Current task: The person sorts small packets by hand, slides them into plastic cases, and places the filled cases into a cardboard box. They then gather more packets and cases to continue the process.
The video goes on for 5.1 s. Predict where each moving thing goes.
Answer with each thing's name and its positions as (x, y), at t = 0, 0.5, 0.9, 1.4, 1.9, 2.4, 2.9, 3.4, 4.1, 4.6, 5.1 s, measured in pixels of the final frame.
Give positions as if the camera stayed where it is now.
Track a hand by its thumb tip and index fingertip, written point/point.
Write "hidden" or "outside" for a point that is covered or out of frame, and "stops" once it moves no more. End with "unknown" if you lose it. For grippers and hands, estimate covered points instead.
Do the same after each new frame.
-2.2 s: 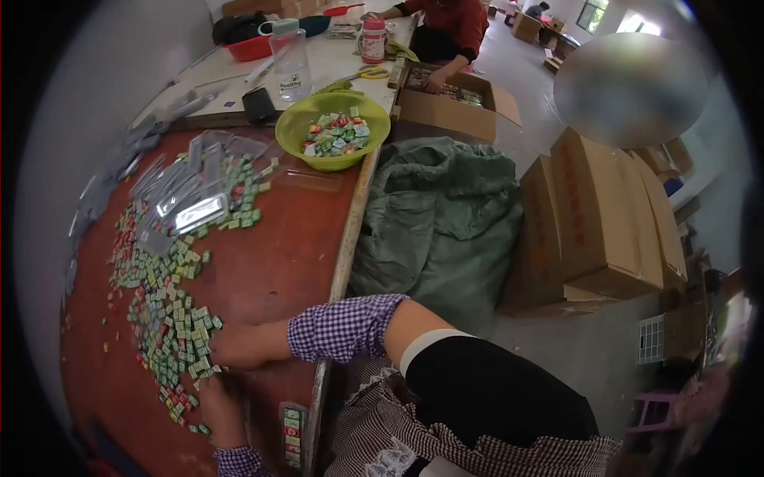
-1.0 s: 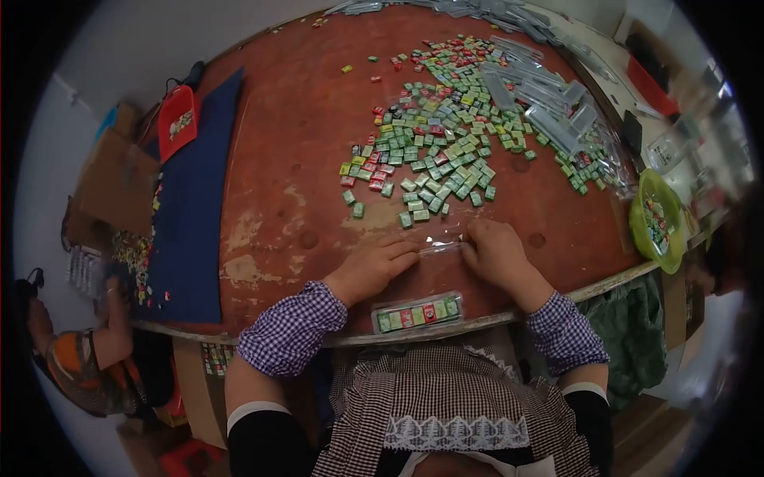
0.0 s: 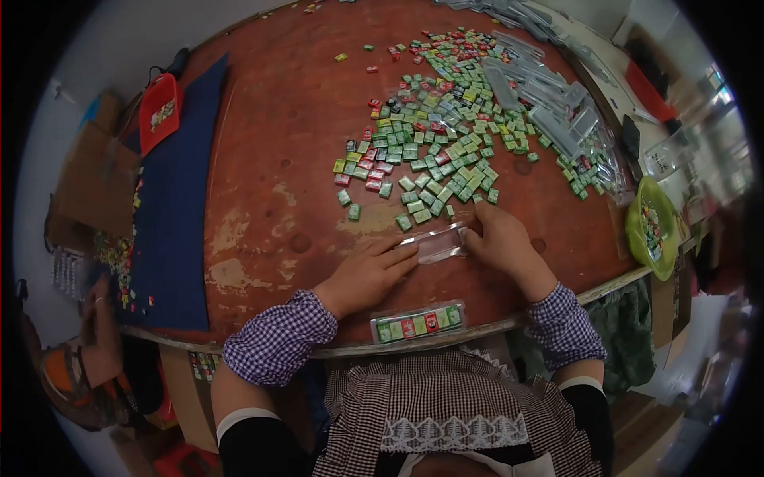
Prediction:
clear plastic case: (434, 246) (437, 245) (437, 245) (437, 245) (438, 251) (444, 253) (447, 241) (432, 251) (429, 269) (412, 307) (444, 289)
left hand: (400, 277)/(414, 258) (384, 239)/(385, 220) (378, 187)/(372, 183) (389, 214)/(393, 200) (416, 256)/(423, 241) (431, 248)/(438, 239) (419, 267)/(434, 249) (410, 280)/(421, 261) (412, 291)/(426, 256) (396, 337)/(407, 295) (409, 317)/(405, 296)
right hand: (466, 233)/(474, 223) (457, 177)/(464, 175) (444, 158)/(445, 156) (462, 184)/(461, 171) (464, 242)/(462, 223) (462, 239)/(455, 228) (469, 243)/(469, 242) (439, 221)/(442, 214) (450, 283)/(432, 250) (448, 325)/(416, 295) (437, 323)/(414, 296)

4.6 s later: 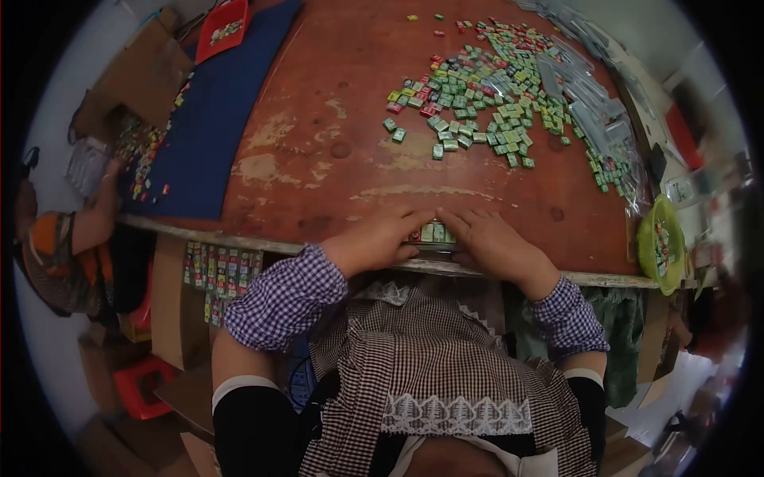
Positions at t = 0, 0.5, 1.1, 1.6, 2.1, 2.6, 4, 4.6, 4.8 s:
clear plastic case: (432, 233) (467, 220) (231, 325) (243, 315) (252, 322) hidden hidden hidden hidden
small green packet: hidden hidden hidden hidden hidden hidden (476, 192) (453, 224) (444, 236)
small green packet: hidden hidden hidden hidden hidden hidden (481, 176) (496, 221) (501, 237)
left hand: (411, 254)/(433, 213) (431, 232)/(432, 210) (235, 345)/(225, 338) (247, 324)/(231, 318) (232, 330)/(228, 335) (184, 254)/(170, 243) (470, 199)/(478, 185) (426, 245)/(443, 241) (429, 186)/(442, 171)
right hand: (464, 255)/(442, 214) (456, 246)/(444, 206) (416, 235)/(405, 220) (420, 229)/(412, 221) (411, 234)/(406, 224) (393, 148)/(394, 119) (487, 184)/(490, 176) (500, 239)/(505, 234) (508, 182)/(511, 177)

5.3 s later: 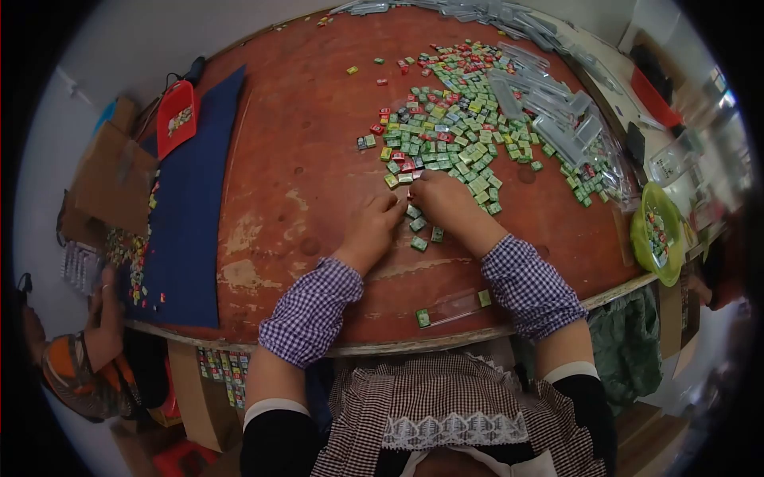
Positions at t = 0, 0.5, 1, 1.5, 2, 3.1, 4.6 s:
left hand: (394, 218)/(403, 203) (434, 324)/(453, 312) (419, 253)/(425, 240) (446, 298)/(463, 290) (436, 325)/(455, 307) (419, 327)/(431, 312) (420, 325)/(440, 311)
right hand: (415, 200)/(418, 195) (464, 311)/(471, 301) (441, 240)/(438, 232) (481, 306)/(473, 294) (465, 225)/(472, 220) (465, 315)/(456, 287) (678, 225)/(682, 221)

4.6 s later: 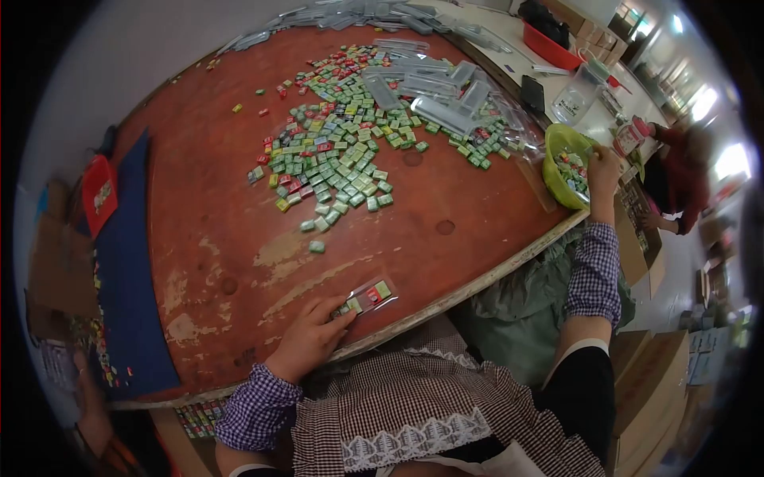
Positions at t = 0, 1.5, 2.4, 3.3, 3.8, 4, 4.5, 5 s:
clear plastic case: (364, 301) (357, 302) (357, 301) (359, 318) stops
clear plastic case: hidden hidden hidden hidden hidden hidden (462, 207) (347, 268)
clear plastic case: hidden hidden hidden hidden hidden hidden (521, 196) (492, 205)
left hand: (341, 332)/(353, 313) (341, 330)/(348, 312) (339, 332)/(344, 313) (326, 290)/(303, 244) (319, 240)/(296, 208) (319, 236)/(298, 207) (319, 237)/(303, 207) (301, 259)/(301, 245)
right hand: (593, 154)/(597, 149) (307, 189)/(304, 183) (330, 227)/(320, 215) (386, 215)/(393, 171) (412, 107)/(416, 97) (487, 118)/(492, 112) (470, 199)/(468, 179) (391, 262)/(373, 253)

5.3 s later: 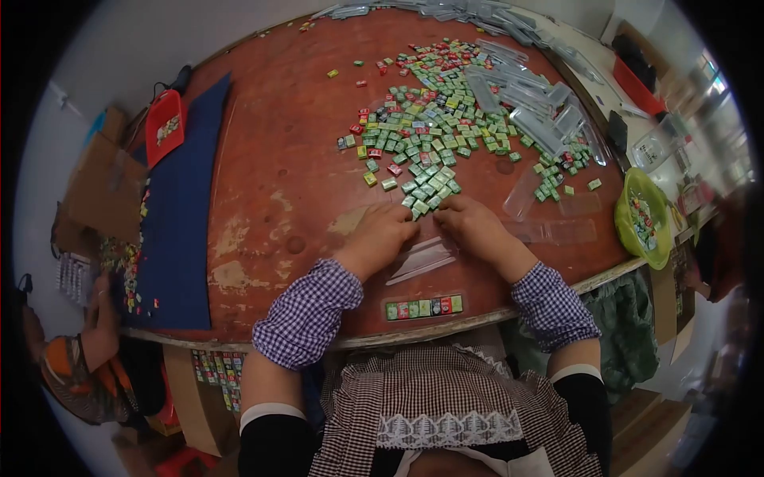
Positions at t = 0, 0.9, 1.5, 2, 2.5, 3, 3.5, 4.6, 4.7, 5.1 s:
left hand: (408, 236)/(413, 230) (379, 288)/(389, 270) (401, 171)/(396, 170) (401, 281)/(404, 263) (400, 219)/(398, 208) (414, 280)/(420, 265) (404, 288)/(411, 267) (402, 282)/(404, 264) stops
right hand: (446, 223)/(438, 215) (458, 260)/(451, 245) (427, 164)/(423, 157) (452, 269)/(440, 254) (429, 212)/(419, 206) (440, 271)/(437, 263) (455, 231)/(455, 223) (423, 263)/(419, 252) (426, 260)/(420, 248) (413, 266)/(407, 257)

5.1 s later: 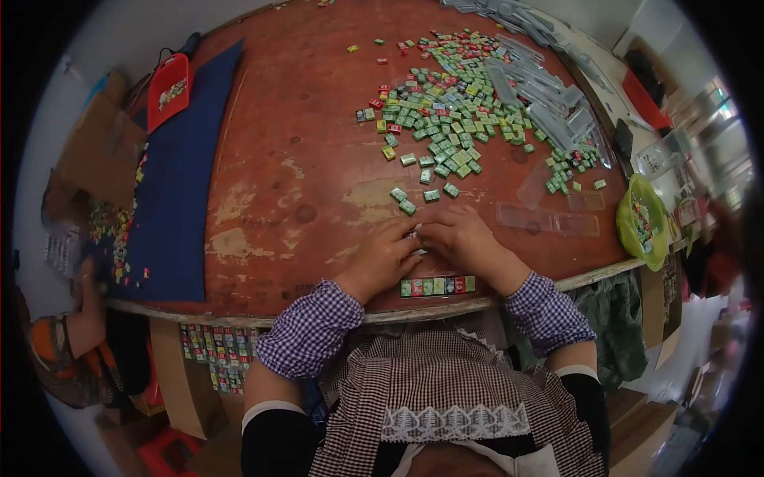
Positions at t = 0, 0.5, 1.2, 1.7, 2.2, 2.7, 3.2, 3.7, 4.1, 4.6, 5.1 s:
clear plastic case: (423, 242) (436, 243) (437, 289) stops
clear plastic case: (524, 217) (513, 218) (440, 247) (437, 239) (434, 238) (429, 240) (434, 237) (434, 237) (445, 235) (435, 239) (434, 234)
left hand: (416, 259)/(419, 241) (416, 263)/(419, 240) (426, 209)/(433, 190) (418, 253)/(431, 249) (383, 174)/(382, 159) (418, 234)/(425, 219) (390, 164)/(396, 152) (397, 127)/(396, 128) (424, 257)/(443, 246) (413, 261)/(428, 241) (411, 256)/(422, 239)
right hand: (430, 242)/(426, 232) (486, 227)/(488, 212) (460, 203)/(451, 188) (456, 253)/(447, 243) (429, 178)/(436, 172) (447, 238)/(439, 222) (454, 156)/(454, 149) (429, 108)/(432, 105) (451, 221)/(450, 214) (449, 228)/(448, 216) (447, 184)/(442, 178)

